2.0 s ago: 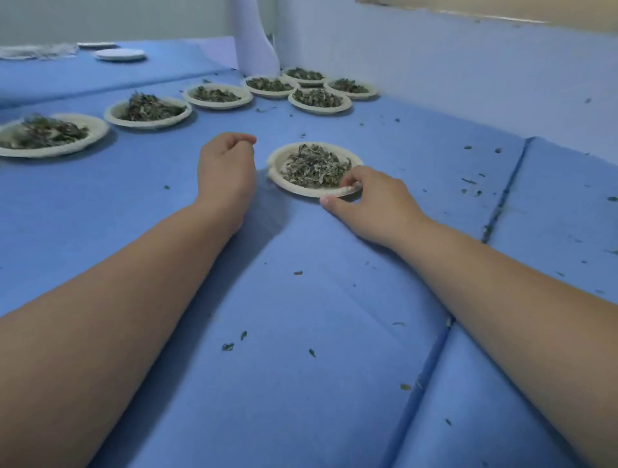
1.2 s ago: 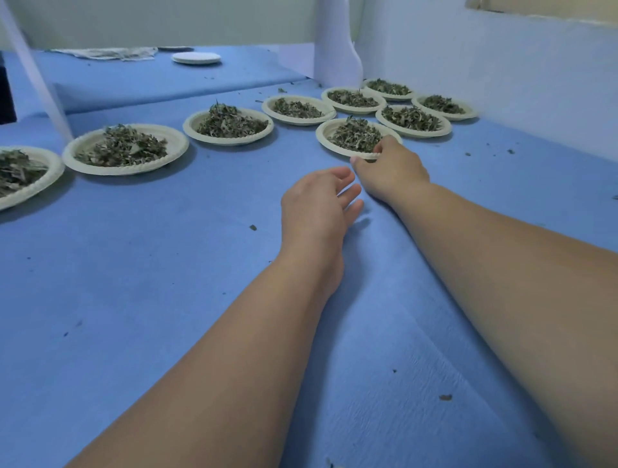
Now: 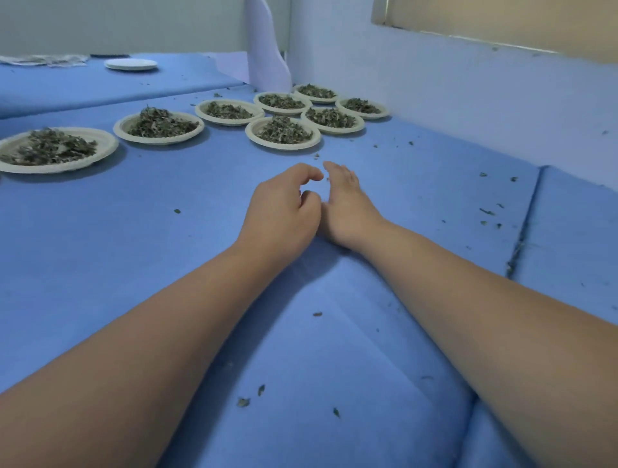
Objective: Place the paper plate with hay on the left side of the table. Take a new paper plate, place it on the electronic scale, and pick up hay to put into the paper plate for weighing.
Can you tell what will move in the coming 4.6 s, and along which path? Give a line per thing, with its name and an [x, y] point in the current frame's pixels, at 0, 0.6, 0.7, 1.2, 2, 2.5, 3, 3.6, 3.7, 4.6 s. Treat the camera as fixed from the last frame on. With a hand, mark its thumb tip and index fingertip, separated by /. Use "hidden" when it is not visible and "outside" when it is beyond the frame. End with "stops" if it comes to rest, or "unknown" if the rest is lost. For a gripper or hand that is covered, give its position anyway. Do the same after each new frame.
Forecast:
left hand: [305, 195]/[320, 174] [548, 245]/[588, 223] outside unknown
right hand: [310, 198]/[327, 162] [561, 253]/[567, 187] outside unknown

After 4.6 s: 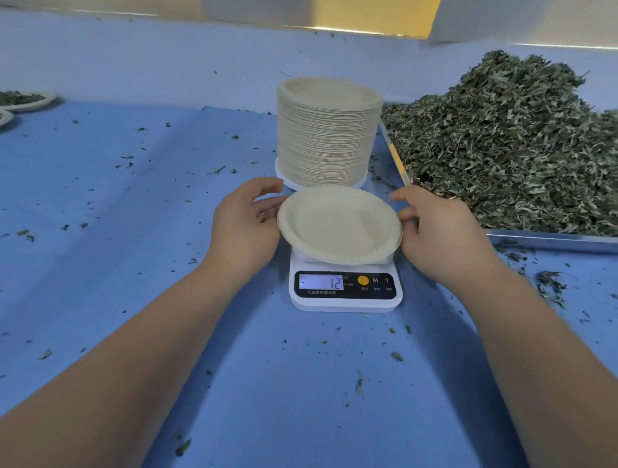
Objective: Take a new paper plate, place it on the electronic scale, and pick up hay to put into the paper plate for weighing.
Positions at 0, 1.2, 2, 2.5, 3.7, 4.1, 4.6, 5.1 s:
left hand: [272, 211]/[278, 185] [282, 188]/[293, 207] [269, 180]/[298, 207] [269, 182]/[293, 207] [273, 182]/[302, 202] [271, 184]/[291, 203] [269, 184]/[300, 207] [268, 184]/[304, 200]
right hand: [413, 223]/[392, 196] [411, 198]/[403, 187] [404, 157]/[408, 160] [394, 152]/[415, 181] [416, 176]/[429, 189] [420, 171]/[445, 202] [407, 185]/[439, 213] [399, 195]/[422, 217]

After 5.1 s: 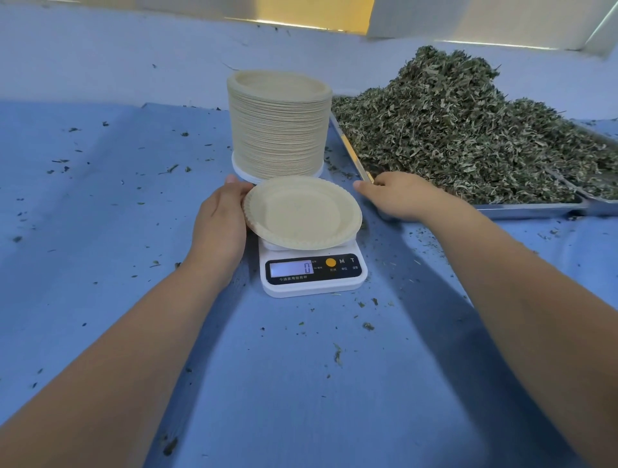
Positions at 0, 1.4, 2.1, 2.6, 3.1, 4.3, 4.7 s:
handful of hay: hidden [293, 178] [305, 206] stops
left hand: [228, 177]/[267, 191] [235, 179]/[261, 195] [235, 182]/[257, 187] [233, 183]/[252, 183] [233, 186]/[248, 181] [236, 190]/[252, 184] [239, 189]/[264, 186]
right hand: [355, 181]/[377, 199] [274, 168]/[294, 189] [371, 155]/[374, 188] [374, 162]/[392, 201] [399, 175]/[412, 188] [383, 184]/[404, 213] [369, 186]/[392, 212]

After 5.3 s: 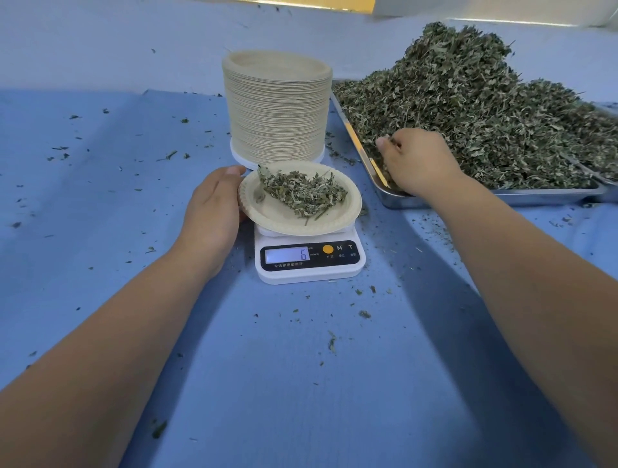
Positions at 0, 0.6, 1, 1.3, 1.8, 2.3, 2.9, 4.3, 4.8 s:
pinch of hay: hidden hidden hidden hidden hidden [322, 186] [335, 152] hidden hidden
left hand: [232, 171]/[258, 170] [232, 170]/[257, 174] [256, 175]/[255, 167] [266, 182]/[251, 161] [271, 192]/[258, 161] [269, 184]/[262, 160] [261, 177]/[258, 155] stops
right hand: [382, 136]/[400, 161] [241, 157]/[268, 170] [264, 151]/[275, 162] [353, 143]/[360, 170] [358, 156]/[357, 158] [315, 196]/[299, 173] [334, 155]/[332, 143] [333, 176]/[325, 161] [323, 201]/[308, 177]

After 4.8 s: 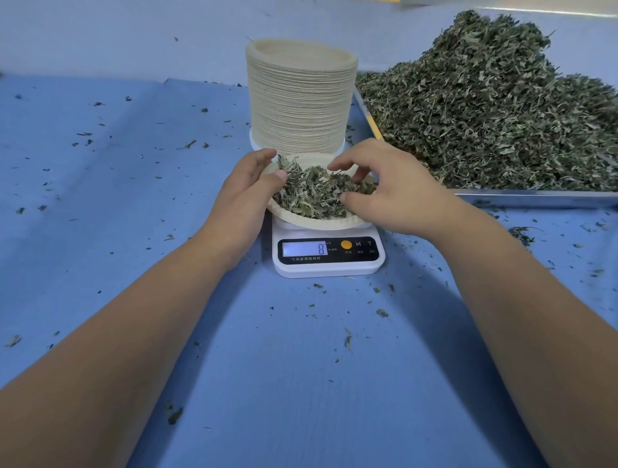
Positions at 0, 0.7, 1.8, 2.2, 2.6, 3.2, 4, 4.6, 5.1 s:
left hand: [284, 172]/[279, 150] [278, 165]/[282, 148] [269, 162]/[283, 150] stops
right hand: [343, 195]/[329, 170] [313, 170]/[308, 157] [383, 117]/[376, 109] [419, 141]/[410, 140] [390, 162]/[382, 159] [396, 161]/[418, 192] [331, 91]/[360, 132] [319, 130]/[338, 166] [377, 165]/[365, 175]

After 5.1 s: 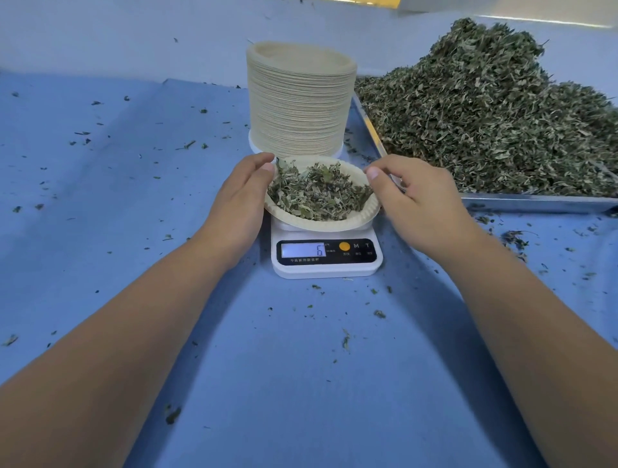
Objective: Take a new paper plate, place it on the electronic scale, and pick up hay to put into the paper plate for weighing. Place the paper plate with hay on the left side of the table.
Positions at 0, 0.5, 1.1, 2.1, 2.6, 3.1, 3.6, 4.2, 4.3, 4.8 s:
paper plate: [321, 193] [321, 193] [321, 193] [312, 193] [84, 195] outside outside outside outside outside
left hand: [266, 164]/[278, 152] [270, 166]/[278, 153] [271, 167]/[279, 153] [259, 160]/[280, 155] [8, 178]/[24, 154] outside outside outside outside outside
right hand: [375, 168]/[364, 178] [364, 177]/[365, 174] [394, 179]/[420, 209] [349, 182]/[351, 188] [131, 245]/[151, 219] outside outside outside outside outside

